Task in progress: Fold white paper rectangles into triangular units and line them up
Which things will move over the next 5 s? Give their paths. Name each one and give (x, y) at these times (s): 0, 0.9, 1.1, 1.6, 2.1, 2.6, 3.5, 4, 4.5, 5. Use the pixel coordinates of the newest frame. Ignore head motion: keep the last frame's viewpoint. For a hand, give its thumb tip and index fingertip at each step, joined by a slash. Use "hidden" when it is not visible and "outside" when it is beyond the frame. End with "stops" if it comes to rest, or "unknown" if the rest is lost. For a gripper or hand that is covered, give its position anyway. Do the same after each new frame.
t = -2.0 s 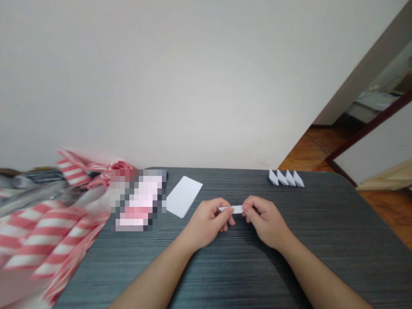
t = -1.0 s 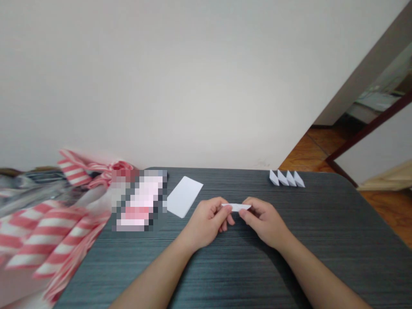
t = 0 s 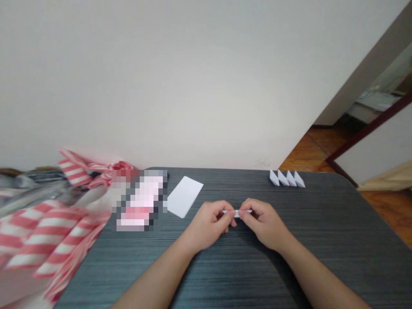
folded white paper unit: (237, 213) (237, 208) (237, 208) (239, 209) (239, 209) (238, 208) (231, 202) stops
left hand: (236, 213)/(236, 224) (234, 207)/(235, 214) (234, 207)/(235, 211) (236, 210)/(236, 209) (237, 212)/(242, 214) (233, 210)/(235, 213) (230, 204)/(232, 208) stops
right hand: (240, 212)/(240, 220) (242, 209)/(242, 216) (242, 209)/(238, 213) (241, 212)/(236, 210) (242, 211)/(236, 204) (242, 209)/(235, 205) (241, 212)/(236, 208) stops

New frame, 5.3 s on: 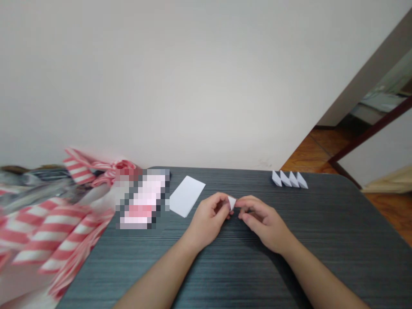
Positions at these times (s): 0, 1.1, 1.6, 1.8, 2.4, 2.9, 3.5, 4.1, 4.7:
folded white paper unit: (232, 203) (232, 204) (232, 204) (233, 206) (233, 205) (232, 205) (232, 206) (234, 207) (237, 211)
left hand: (231, 205)/(235, 205) (234, 206)/(237, 209) (235, 207)/(237, 208) (235, 208)/(238, 210) (236, 208)/(240, 210) (236, 208)/(239, 209) (235, 208)/(239, 210) (236, 210)/(239, 212) (239, 214)/(234, 221)
right hand: (244, 216)/(236, 208) (242, 216)/(235, 210) (242, 217)/(234, 212) (242, 214)/(234, 214) (241, 216)/(236, 217) (242, 215)/(234, 212) (241, 217)/(234, 217) (245, 210)/(241, 207) (244, 211)/(240, 214)

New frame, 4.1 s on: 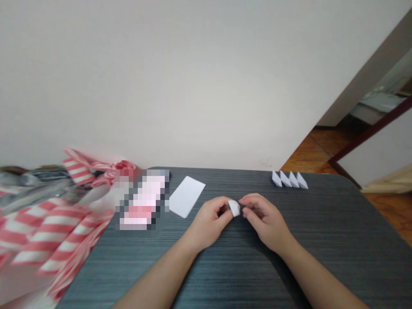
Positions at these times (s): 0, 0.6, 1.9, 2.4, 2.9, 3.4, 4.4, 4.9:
folded white paper unit: (234, 208) (238, 211) (233, 207) (234, 207) (240, 211) (236, 204) (256, 183) (271, 177)
left hand: (237, 210)/(239, 213) (239, 214)/(234, 222) (236, 209)/(238, 211) (235, 210)/(238, 213) (236, 211)/(239, 212) (229, 201)/(233, 197) (233, 199)/(234, 195) (233, 201)/(234, 198)
right hand: (245, 211)/(241, 208) (245, 211)/(240, 214) (242, 215)/(237, 217) (244, 212)/(240, 211) (244, 212)/(240, 209) (246, 211)/(242, 210) (266, 190)/(263, 194) (278, 185)/(278, 190)

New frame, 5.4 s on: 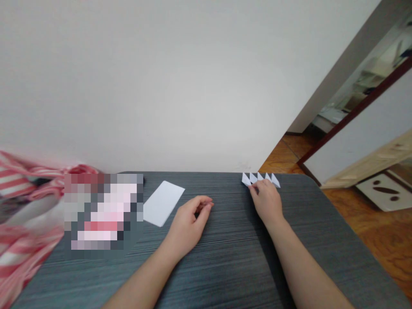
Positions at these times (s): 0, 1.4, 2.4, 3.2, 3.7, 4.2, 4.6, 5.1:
white paper rectangle: (163, 203) (163, 203) (163, 203) (169, 190) (169, 189) (178, 184) (211, 205) (219, 215)
left hand: (211, 206)/(213, 203) (211, 206)/(213, 203) (197, 206)/(202, 201) (177, 200)/(173, 205) (177, 200)/(173, 206) (170, 191)/(172, 191) (203, 197)/(202, 198) (212, 206)/(213, 201)
right hand: (251, 186)/(252, 190) (250, 186)/(247, 188) (228, 210)/(222, 203) (231, 212)/(224, 206) (231, 212)/(224, 207) (231, 212)/(225, 206) (232, 206)/(226, 195) (232, 208)/(224, 207)

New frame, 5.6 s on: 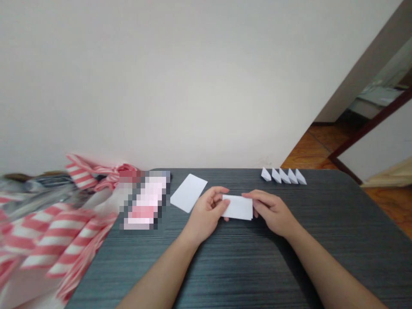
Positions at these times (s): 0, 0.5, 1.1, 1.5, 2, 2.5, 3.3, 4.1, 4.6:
white paper rectangle: (238, 207) (241, 206) (242, 204) (243, 210) (243, 218) (244, 220) (244, 215) (244, 213) (241, 221)
left hand: (233, 201)/(229, 193) (234, 199)/(233, 194) (233, 201)/(233, 210) (235, 205)/(233, 217) (238, 210)/(233, 225) (238, 212)/(232, 227) (237, 209)/(233, 222) (236, 206)/(234, 220) (237, 207)/(237, 214)
right hand: (254, 202)/(241, 198) (248, 204)/(241, 202) (248, 202)/(243, 198) (246, 204)/(241, 199) (240, 204)/(238, 210) (240, 204)/(240, 212) (243, 201)/(244, 212) (245, 201)/(246, 212) (240, 207)/(240, 217)

